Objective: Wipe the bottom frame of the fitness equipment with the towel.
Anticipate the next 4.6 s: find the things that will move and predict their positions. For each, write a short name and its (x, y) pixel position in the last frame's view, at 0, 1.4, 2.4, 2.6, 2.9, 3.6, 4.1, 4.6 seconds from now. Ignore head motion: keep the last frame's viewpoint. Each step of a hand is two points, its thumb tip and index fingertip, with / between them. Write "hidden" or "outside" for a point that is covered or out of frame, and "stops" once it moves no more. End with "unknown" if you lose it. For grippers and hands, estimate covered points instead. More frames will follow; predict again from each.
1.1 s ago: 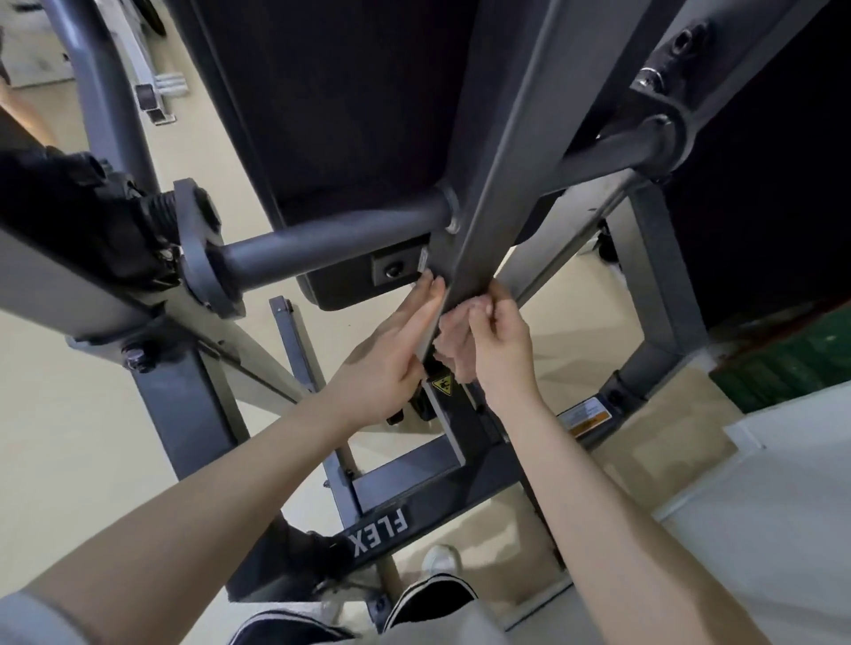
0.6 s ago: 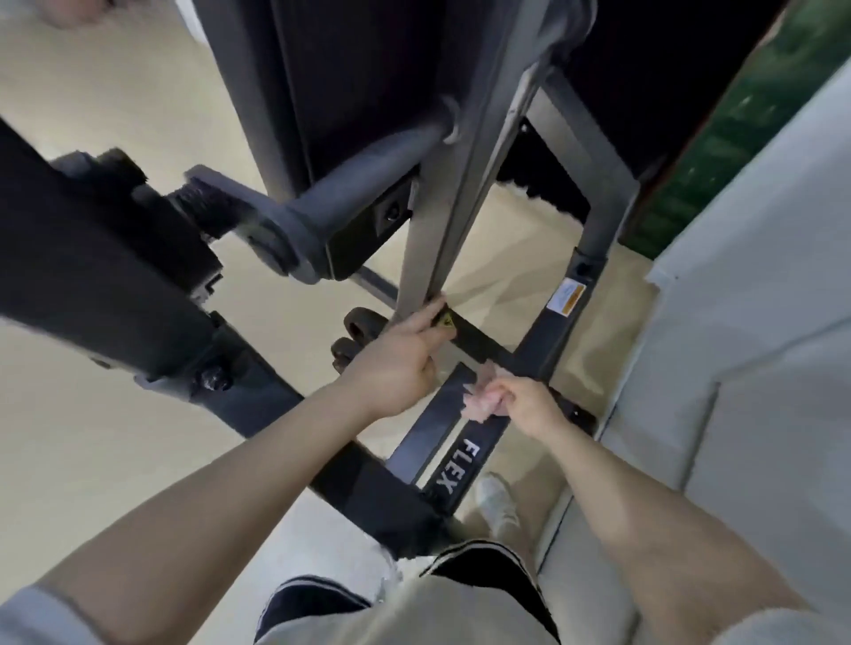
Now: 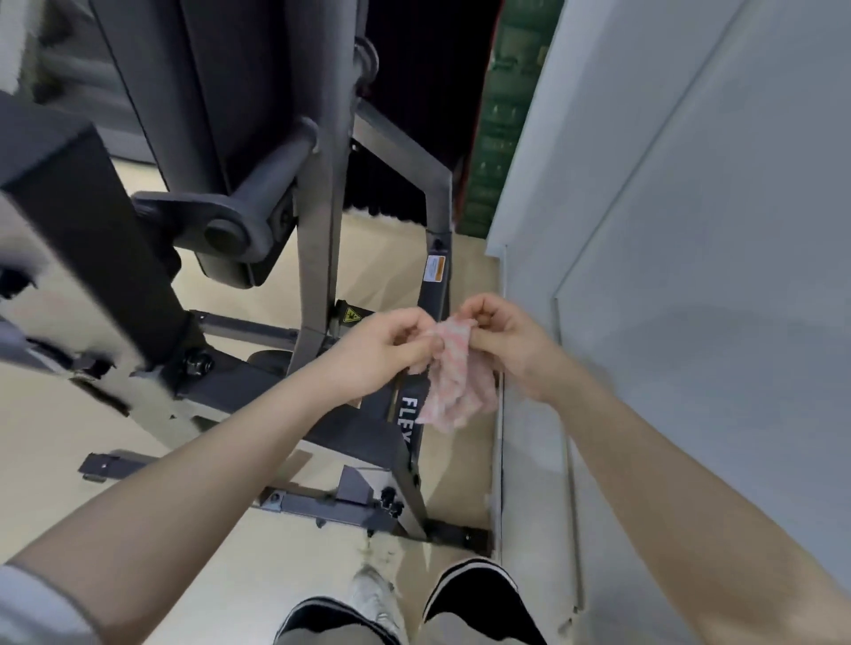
pink towel: (456, 375) outside outside outside outside outside outside outside
left hand: (439, 340)/(433, 354) outside outside outside outside outside outside outside
right hand: (453, 336)/(456, 326) outside outside outside outside outside outside outside

